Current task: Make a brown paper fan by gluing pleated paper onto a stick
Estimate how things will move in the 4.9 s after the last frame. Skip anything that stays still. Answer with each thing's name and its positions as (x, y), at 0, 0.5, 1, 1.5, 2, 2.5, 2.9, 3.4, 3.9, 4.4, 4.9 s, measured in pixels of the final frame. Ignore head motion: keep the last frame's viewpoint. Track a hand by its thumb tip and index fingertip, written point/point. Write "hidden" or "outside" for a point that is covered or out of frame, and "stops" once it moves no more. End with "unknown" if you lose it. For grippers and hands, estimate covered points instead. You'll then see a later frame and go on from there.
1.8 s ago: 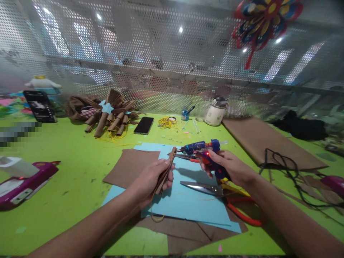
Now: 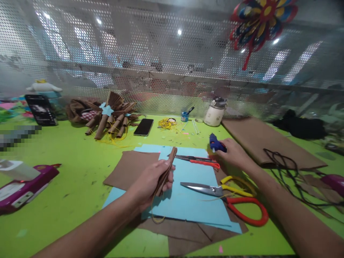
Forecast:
pleated brown paper with yellow string: (166, 171) (178, 173) (179, 174) (180, 175) (183, 178) (180, 179) (180, 180) (177, 187) (175, 181) (172, 174) (168, 161)
left hand: (170, 161)/(174, 169) (184, 173)/(177, 184) (185, 172)/(181, 184) (186, 174)/(182, 184) (191, 179)/(186, 187) (188, 176)/(184, 187) (191, 178)/(185, 186) (190, 178)/(188, 185) (184, 176)/(186, 174) (176, 168)/(179, 164) (169, 157)/(173, 153)
right hand: (217, 150)/(217, 145) (184, 166)/(185, 147) (188, 164)/(185, 155) (186, 166)/(185, 155) (186, 175)/(183, 156) (188, 168)/(183, 162) (191, 162)/(187, 160) (187, 167)/(185, 160) (190, 163)/(192, 165) (206, 149)/(210, 162) (198, 161)/(202, 167)

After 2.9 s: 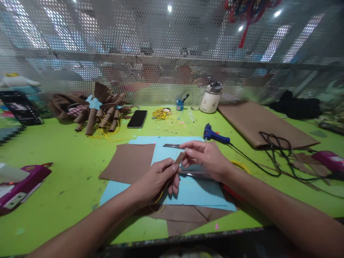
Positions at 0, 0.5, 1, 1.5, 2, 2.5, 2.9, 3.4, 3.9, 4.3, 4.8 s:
pleated brown paper with yellow string: (174, 169) (171, 176) (170, 171) (166, 164) (161, 151) (167, 146) (165, 149) (170, 153) (169, 149) (167, 150) (166, 151)
blue hot glue gun: (213, 135) (213, 135) (213, 135) (213, 135) (213, 135) (213, 135) (213, 135) (213, 135) (211, 134) (212, 132) (211, 142)
left hand: (185, 166)/(180, 174) (184, 167)/(182, 173) (178, 165)/(180, 163) (169, 157)/(173, 154) (162, 147)/(166, 143) (173, 141)/(175, 136) (170, 144)/(171, 140) (175, 147)/(177, 150) (173, 146)/(175, 146) (170, 144)/(174, 145) (169, 146)/(171, 147)
right hand: (184, 151)/(181, 149) (181, 156)/(179, 149) (184, 151)/(186, 153) (199, 136)/(204, 149) (192, 149)/(196, 155) (192, 145)/(192, 149) (196, 142)/(198, 146) outside (217, 139)/(216, 136) (219, 137)/(215, 133) (218, 153)/(210, 158)

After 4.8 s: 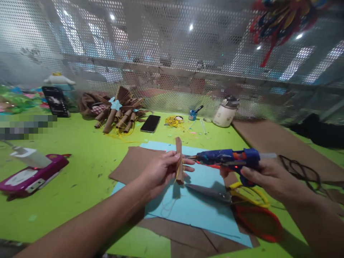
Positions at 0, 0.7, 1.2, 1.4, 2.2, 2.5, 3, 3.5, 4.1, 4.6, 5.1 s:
pleated brown paper with yellow string: (180, 161) (183, 166) stops
blue hot glue gun: (231, 160) (222, 163) (223, 164) (224, 165) (227, 163) (227, 165) (229, 170) (230, 171) (229, 172) (226, 168) (229, 172)
left hand: (183, 156)/(185, 157) (186, 162)/(187, 162) (186, 163)/(187, 164) (187, 163)/(188, 163) (187, 162)/(191, 161) (187, 164)/(190, 161) (186, 162)/(190, 160) (187, 164)/(192, 162) (187, 164)/(189, 165) (186, 164)/(190, 163) (186, 162)/(189, 161)
right hand: (237, 173)/(227, 177) (228, 174)/(222, 182) (230, 175)/(227, 186) (231, 178)/(227, 187) (231, 171)/(227, 184) (234, 174)/(231, 189) (238, 180)/(232, 197) (237, 179)/(234, 197) (238, 182)/(236, 199) (234, 176)/(231, 191) (238, 182)/(233, 198)

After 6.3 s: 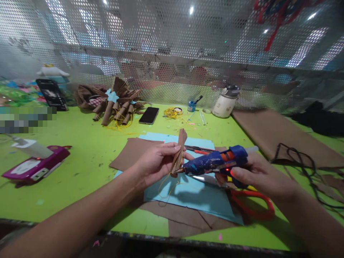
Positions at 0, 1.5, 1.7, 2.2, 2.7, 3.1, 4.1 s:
pleated brown paper with yellow string: (179, 153) (175, 147) (171, 142) (170, 137) (169, 137) (170, 138) (172, 145)
blue hot glue gun: (221, 161) (231, 167) (242, 164) (225, 137) (228, 145) stops
left hand: (181, 149)/(183, 150) (177, 144)/(180, 143) (173, 139)/(176, 137) (172, 135)/(174, 135) (172, 135)/(173, 136) (173, 136)/(174, 136) (175, 144)/(176, 144)
right hand: (230, 172)/(226, 185) (238, 180)/(232, 191) (244, 179)/(238, 178) (231, 143)/(226, 136) (190, 164)/(189, 170) (178, 169)/(178, 176) (181, 174)/(183, 183)

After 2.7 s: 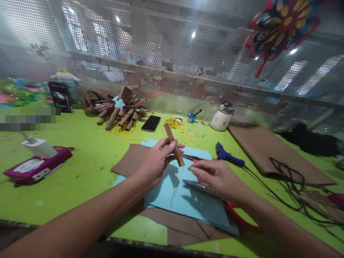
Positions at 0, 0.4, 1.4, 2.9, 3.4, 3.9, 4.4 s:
pleated brown paper with yellow string: (174, 145) (175, 145) (176, 152) (177, 162) (180, 164) stops
left hand: (177, 144)/(178, 144) (178, 144)/(178, 144) (178, 152)/(180, 152) (183, 158)/(183, 162) (185, 159)/(185, 162) (186, 162)/(182, 164) (183, 162)/(184, 164)
right hand: (192, 171)/(191, 177) (181, 175)/(180, 182) (182, 181)/(184, 190) (192, 182)/(188, 187) (197, 175)/(193, 177) (183, 198)/(174, 179) (185, 195)/(175, 182)

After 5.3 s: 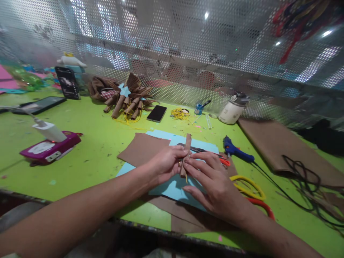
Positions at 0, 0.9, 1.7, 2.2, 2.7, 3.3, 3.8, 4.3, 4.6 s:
pleated brown paper with yellow string: (186, 155) (188, 158) (187, 160) (191, 159) (196, 163) (196, 165) (195, 175) (197, 171) (202, 136)
left hand: (190, 153)/(190, 154) (193, 155)/(198, 153) (197, 151)/(194, 158) (194, 152)/(199, 161) (199, 154)/(205, 165) (199, 155)/(204, 171) (203, 157)/(211, 180) (208, 163)/(204, 169) unknown
right hand: (185, 190)/(183, 169) (188, 182)/(184, 169) (197, 163)/(195, 150) (213, 143)/(208, 144) (214, 156)/(207, 138) (224, 158)/(217, 133) (213, 162)/(210, 156) (214, 156)/(210, 153) (225, 143)/(223, 139)

